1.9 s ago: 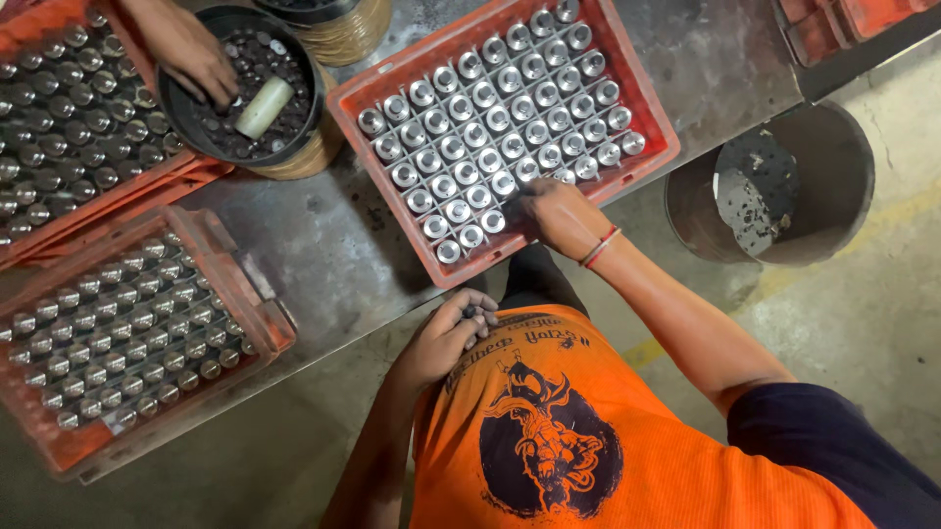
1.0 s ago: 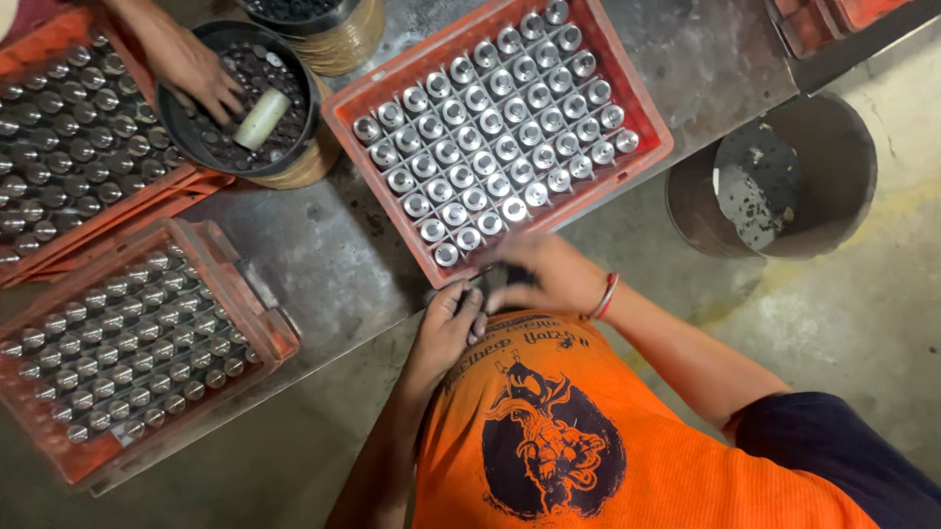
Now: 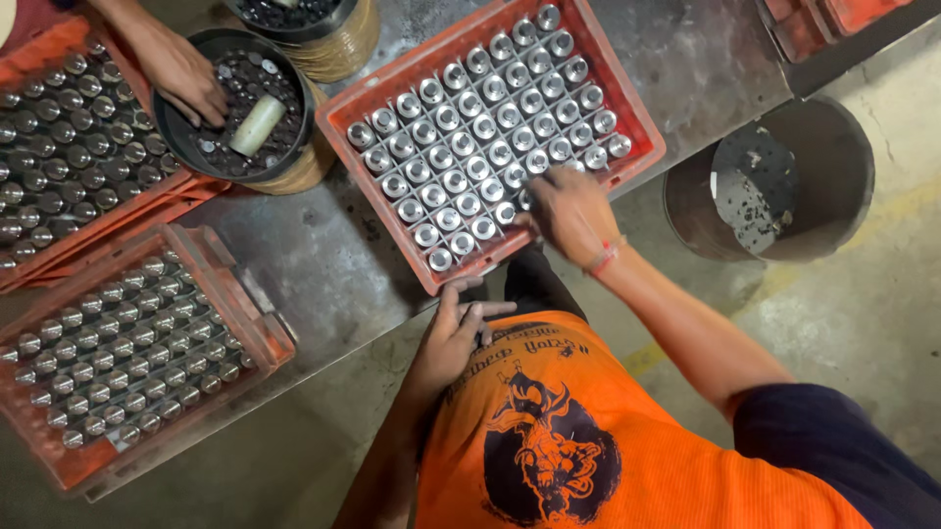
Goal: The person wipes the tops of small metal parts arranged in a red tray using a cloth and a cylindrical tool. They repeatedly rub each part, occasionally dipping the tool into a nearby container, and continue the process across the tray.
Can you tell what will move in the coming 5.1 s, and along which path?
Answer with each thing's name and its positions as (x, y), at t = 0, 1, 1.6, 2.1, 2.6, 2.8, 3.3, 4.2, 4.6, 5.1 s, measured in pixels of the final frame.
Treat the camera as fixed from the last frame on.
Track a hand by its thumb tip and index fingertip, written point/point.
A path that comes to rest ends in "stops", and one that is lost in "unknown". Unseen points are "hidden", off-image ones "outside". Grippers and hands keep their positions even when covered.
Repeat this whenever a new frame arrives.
handful of small dark discs: (480, 319) (484, 321) (524, 252) (555, 279) hidden hidden hidden hidden hidden hidden
left hand: (479, 305)/(483, 285) (484, 330)/(489, 314) (529, 263)/(514, 246) (557, 264)/(553, 248) (545, 268)/(546, 259) (532, 262)/(536, 251) (537, 235)/(524, 197) (536, 240)/(551, 241) (555, 249)/(545, 225) (558, 253)/(565, 253)
right hand: (518, 225)/(529, 195) (552, 186)/(551, 179) (552, 257)/(530, 224) (590, 172)/(591, 155) (577, 170)/(570, 166) (565, 181)/(574, 166) (551, 247)/(539, 230) (584, 189)/(587, 164) (584, 249)/(560, 216) (635, 147)/(630, 144)

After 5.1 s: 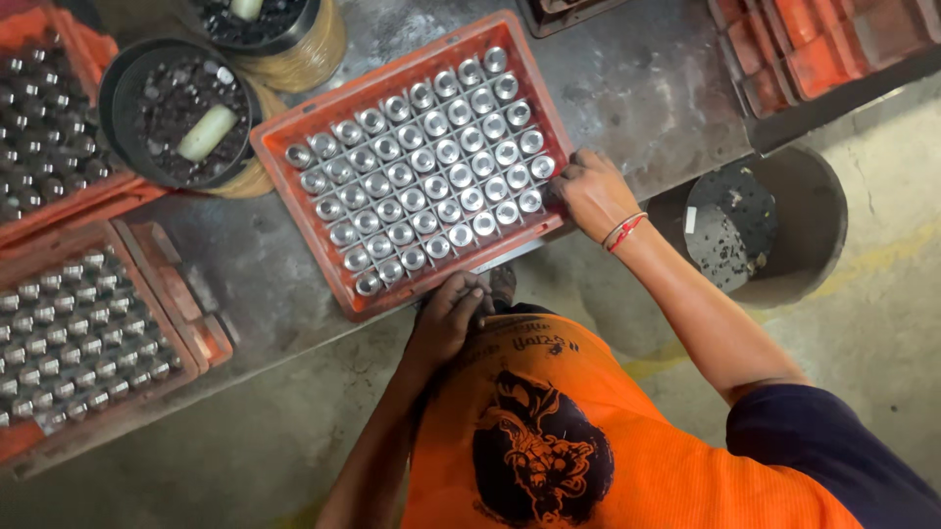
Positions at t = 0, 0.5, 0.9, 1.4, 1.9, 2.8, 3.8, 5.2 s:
cream cylindrical tool: (207, 132) (207, 132) (207, 132) (207, 132) (213, 124) (222, 128) (437, 280) (348, 207)
handful of small dark discs: hidden (429, 310) (340, 243) hidden hidden hidden hidden hidden
left hand: (477, 294)/(484, 294) (412, 288)/(430, 292) (324, 221)/(329, 215) outside (235, 124)/(195, 88) (234, 160)/(199, 133) (401, 322)/(318, 291) (397, 303)/(322, 247)
right hand: (564, 197)/(561, 194) (556, 191)/(557, 182) (544, 188)/(535, 155) (534, 153)/(541, 145) (534, 150)/(541, 147) (533, 150)/(540, 145) (429, 299)/(443, 259) (327, 229)/(311, 186)

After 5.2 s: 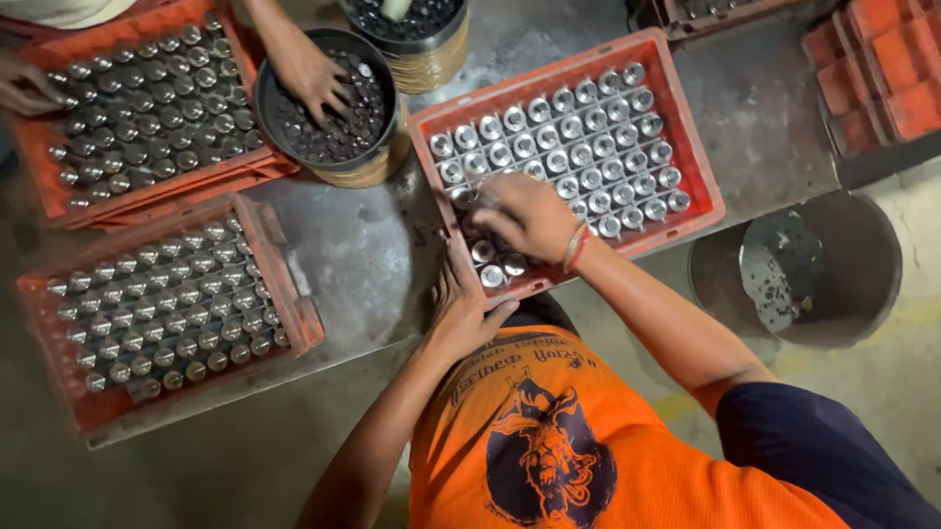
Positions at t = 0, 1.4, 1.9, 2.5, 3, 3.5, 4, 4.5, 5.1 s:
cream cylindrical tool: (485, 201) (505, 120) (505, 168) (509, 237) (563, 242) (555, 228) (583, 157) (529, 141) (547, 99)
right hand: (480, 217)/(474, 174) (492, 132)/(506, 80) (498, 185)/(496, 136) (514, 247)/(508, 216) (546, 266)/(552, 230) (547, 244)/(547, 217) (564, 172)/(593, 123) (509, 152)/(512, 105) (545, 88)/(571, 35)

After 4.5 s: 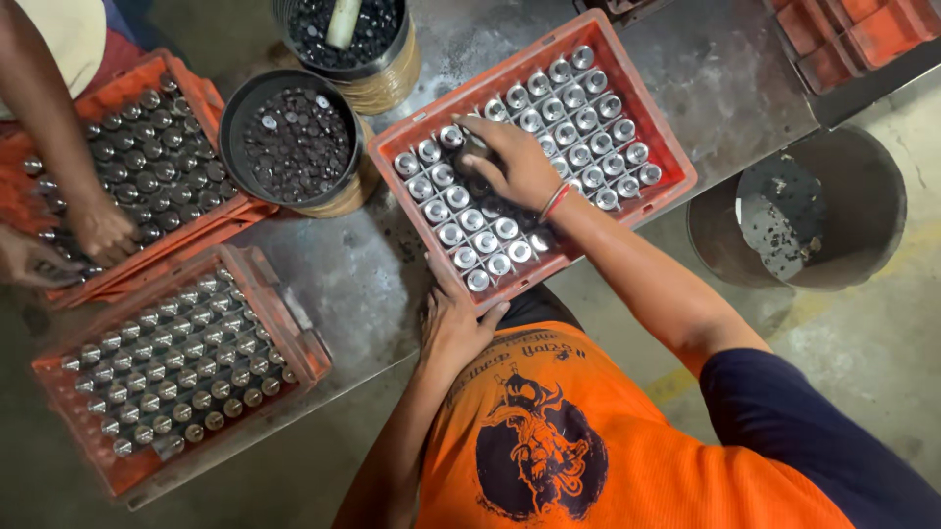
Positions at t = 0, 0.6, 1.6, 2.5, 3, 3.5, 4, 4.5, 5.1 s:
cream cylindrical tool: (478, 150) (488, 106) (528, 186) (618, 210) (566, 204) (593, 125) (524, 126) (577, 46) (574, 86)
right hand: (469, 160)/(461, 114) (490, 92)/(505, 36) (527, 190)/(528, 162) (603, 226)/(616, 195) (564, 217)/(569, 182) (576, 144)/(591, 109) (514, 134)/(521, 94) (557, 53)/(585, 6) (562, 102)/(580, 65)

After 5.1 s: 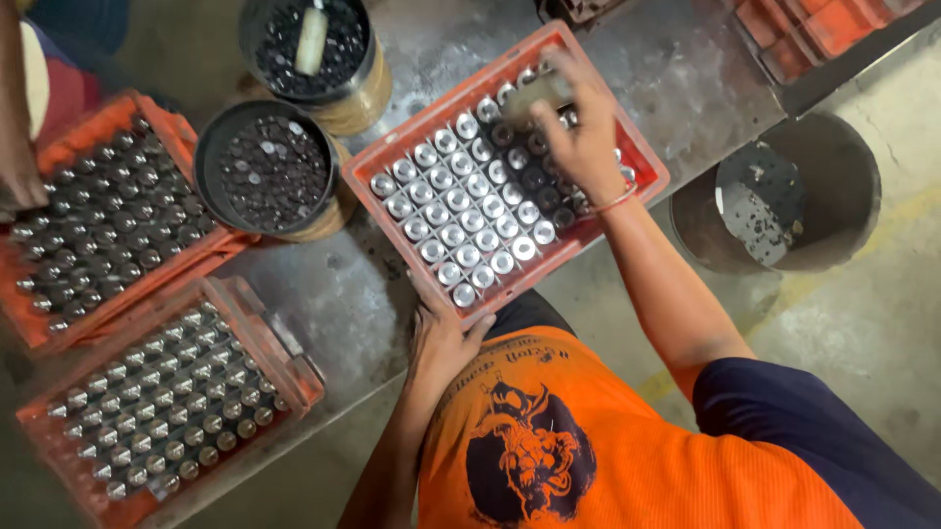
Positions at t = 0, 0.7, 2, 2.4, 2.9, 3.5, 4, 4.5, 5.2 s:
cream cylindrical tool: (537, 98) (597, 154) (597, 149) (610, 90) (552, 97) (585, 18) (577, 65) (626, 100) (669, 149)
left hand: (488, 318)/(408, 275) (489, 319)/(408, 279) (477, 298)/(405, 264) (523, 283)/(476, 238) (521, 267)/(471, 234) (515, 266)/(467, 236) (505, 264)/(467, 235) stops
right hand: (527, 115)/(540, 79) (578, 165)/(603, 138) (591, 160)/(605, 116) (602, 107)/(622, 55) (544, 98)/(546, 49) (561, 37)/(571, 2) (568, 83)/(572, 34) (608, 113)/(621, 70) (647, 169)/(656, 138)

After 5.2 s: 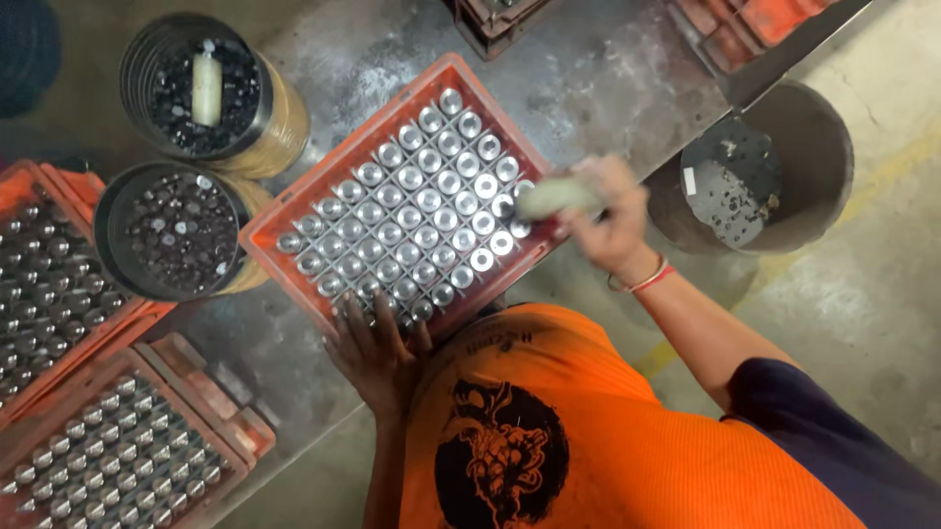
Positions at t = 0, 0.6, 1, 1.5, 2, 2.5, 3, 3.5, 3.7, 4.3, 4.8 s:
cream cylindrical tool: (560, 198) (589, 173) (561, 142) (502, 132) (484, 51) (424, 102) (428, 101) (379, 210) (289, 143) (159, 252) (159, 252)
left hand: (417, 316)/(376, 291) (417, 317)/(378, 292) (417, 317)/(374, 294) (415, 317)/(375, 292) (410, 314)/(375, 293) (418, 317)/(372, 292) (420, 316)/(373, 289) (413, 323)/(378, 300) (397, 315)/(376, 298) (393, 306)/(362, 292) (379, 289)/(356, 282)
right hand: (541, 219)/(544, 188) (579, 187)/(602, 146) (538, 161)/(555, 119) (493, 140)/(489, 89) (472, 72)/(490, 14) (414, 112)/(401, 62) (427, 111)/(431, 50) (372, 212)/(371, 180) (287, 147)/(288, 117) (271, 231)/(265, 214) (404, 263)/(414, 240)

